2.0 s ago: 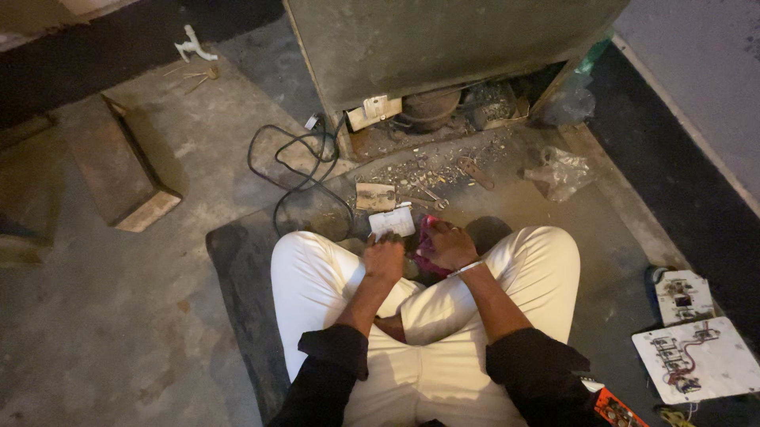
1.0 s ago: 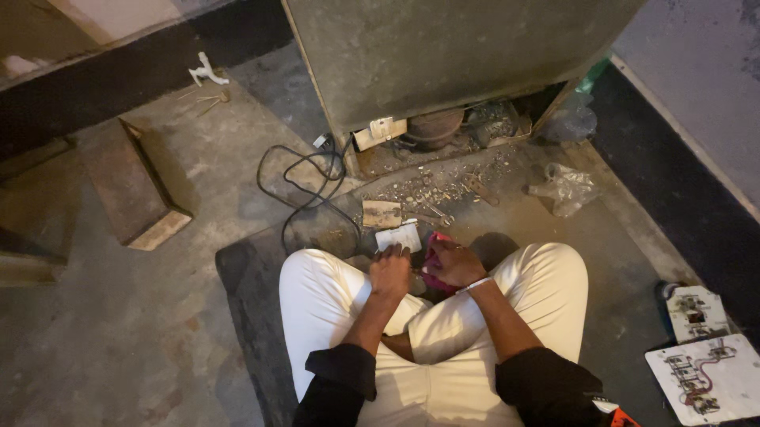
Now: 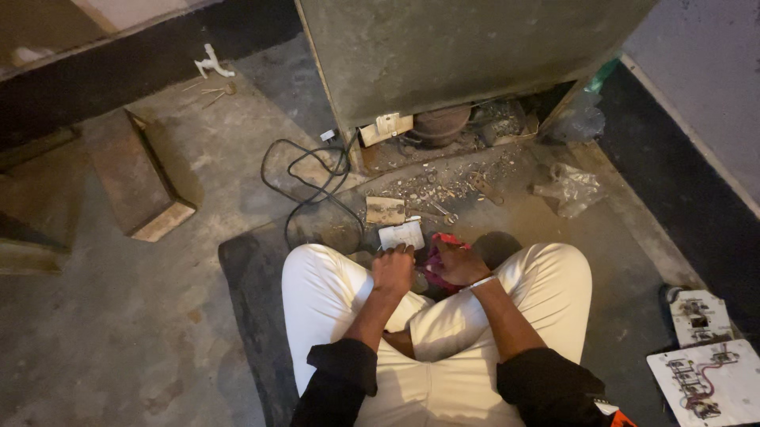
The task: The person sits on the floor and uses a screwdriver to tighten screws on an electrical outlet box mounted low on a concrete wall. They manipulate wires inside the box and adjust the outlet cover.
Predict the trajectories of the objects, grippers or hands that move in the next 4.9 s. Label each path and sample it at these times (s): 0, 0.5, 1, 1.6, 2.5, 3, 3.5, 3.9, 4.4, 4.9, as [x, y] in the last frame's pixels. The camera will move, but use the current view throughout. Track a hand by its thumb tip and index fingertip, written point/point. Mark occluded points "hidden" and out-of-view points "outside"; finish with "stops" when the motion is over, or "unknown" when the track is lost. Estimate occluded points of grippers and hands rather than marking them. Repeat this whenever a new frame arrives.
pink cloth: [441, 259] [440, 260] [440, 258] [446, 252] [443, 269] [449, 266] [454, 249] [441, 261] [435, 265] [418, 231]
left hand: [411, 262]/[409, 253] [407, 266]/[409, 254] [405, 265]/[409, 255] [408, 267]/[407, 245] [390, 245]/[373, 223] [389, 241]/[383, 223] [390, 252]/[383, 233] [390, 248]/[389, 239] [408, 259]/[410, 240] [419, 238]/[403, 213]
right hand: [430, 268]/[436, 244] [429, 268]/[436, 241] [429, 271]/[435, 252] [431, 277]/[430, 269] [417, 261]/[419, 240] [415, 248]/[424, 223] [414, 256]/[418, 230] [435, 262]/[437, 244] [440, 258]/[452, 255] [438, 222]/[434, 208]

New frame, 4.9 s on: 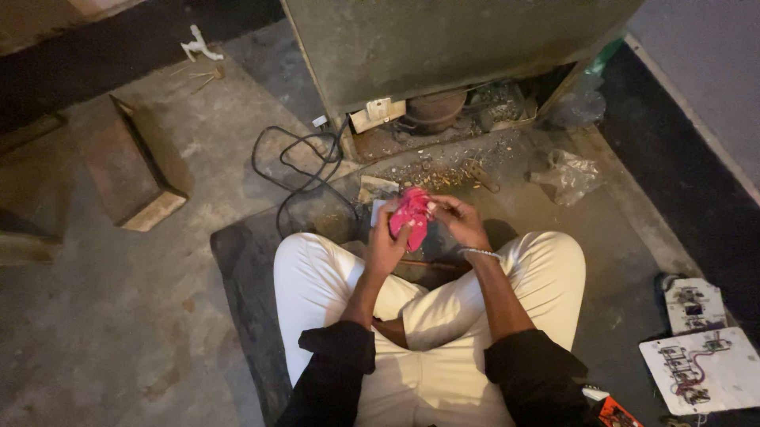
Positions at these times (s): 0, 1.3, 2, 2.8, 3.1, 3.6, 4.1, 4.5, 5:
pink cloth: [410, 218] [363, 202] [419, 232] [415, 225] [417, 232] [380, 212] [424, 234] [400, 220] [430, 228]
left hand: [411, 225]/[394, 200] [371, 234]/[371, 205] [405, 239]/[416, 223] [410, 236]/[414, 206] [426, 248]/[418, 211] [381, 230]/[377, 201] [407, 242]/[423, 219] [400, 233]/[407, 209] [432, 250]/[423, 216]
right hand: [430, 208]/[427, 194] [424, 232]/[428, 225] [436, 230]/[438, 219] [426, 236]/[422, 211] [429, 231]/[427, 219] [427, 228]/[426, 222] [434, 228]/[432, 218] [431, 224]/[432, 213] [434, 222]/[437, 214]

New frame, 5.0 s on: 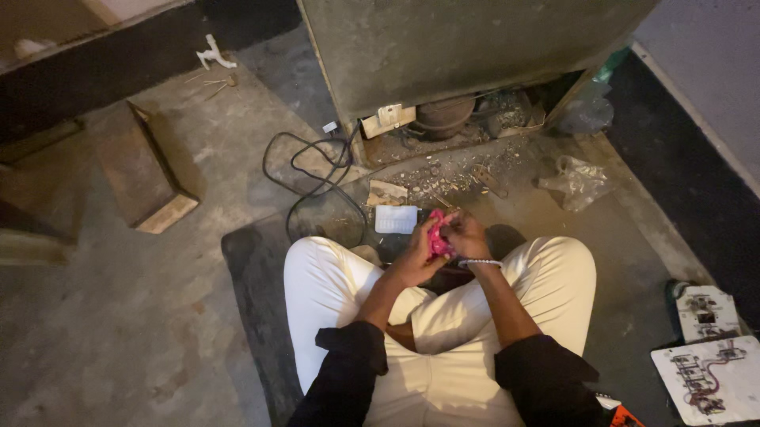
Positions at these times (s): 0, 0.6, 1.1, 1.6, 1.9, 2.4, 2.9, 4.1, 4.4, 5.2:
pink cloth: [439, 234] [399, 217] [391, 221] [392, 228] [393, 226] [392, 226] [392, 222] [386, 219] [382, 223] [391, 219]
flat rusty metal strip: [490, 181] [490, 181] [490, 181] [486, 186] [487, 193] [481, 186] [443, 198] [402, 156] [393, 155] [409, 156]
left hand: [441, 255]/[433, 221] [402, 220]/[391, 203] [413, 219]/[396, 213] [413, 226]/[395, 220] [415, 227]/[397, 218] [416, 226]/[398, 217] [416, 219]/[398, 213] [408, 220]/[394, 213] [403, 229]/[393, 212] [414, 217]/[396, 213]
right hand: [444, 228]/[446, 220] [441, 237]/[446, 231] [439, 224]/[448, 213] [478, 209]/[488, 190] [479, 204]/[496, 195] [475, 185]/[487, 186] [435, 206]/[435, 197] [402, 170]/[396, 170] [394, 172]/[391, 173] [406, 167]/[400, 175]

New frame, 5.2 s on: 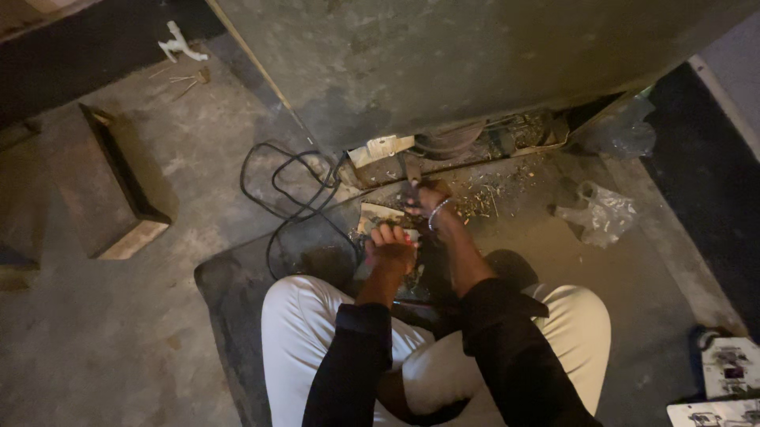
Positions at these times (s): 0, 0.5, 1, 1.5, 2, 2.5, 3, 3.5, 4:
flat rusty metal strip: [412, 173] [416, 176] [416, 173] [403, 173] [391, 174] [405, 175] [413, 175] [403, 174] [399, 177]
left hand: [417, 244]/[397, 236] [418, 243]/[396, 234] [419, 242]/[398, 234] [414, 244]/[395, 235] [411, 257]/[398, 231] [414, 245]/[397, 233] [419, 244]/[398, 235] [409, 263]/[396, 232] [413, 255]/[404, 232]
right hand: [409, 180]/[402, 188] [421, 186]/[418, 193] [420, 184]/[417, 188] [406, 186]/[404, 190] [394, 186]/[385, 192] [408, 191]/[398, 193] [413, 185]/[410, 192] [404, 196]/[400, 188] [406, 183]/[393, 187]

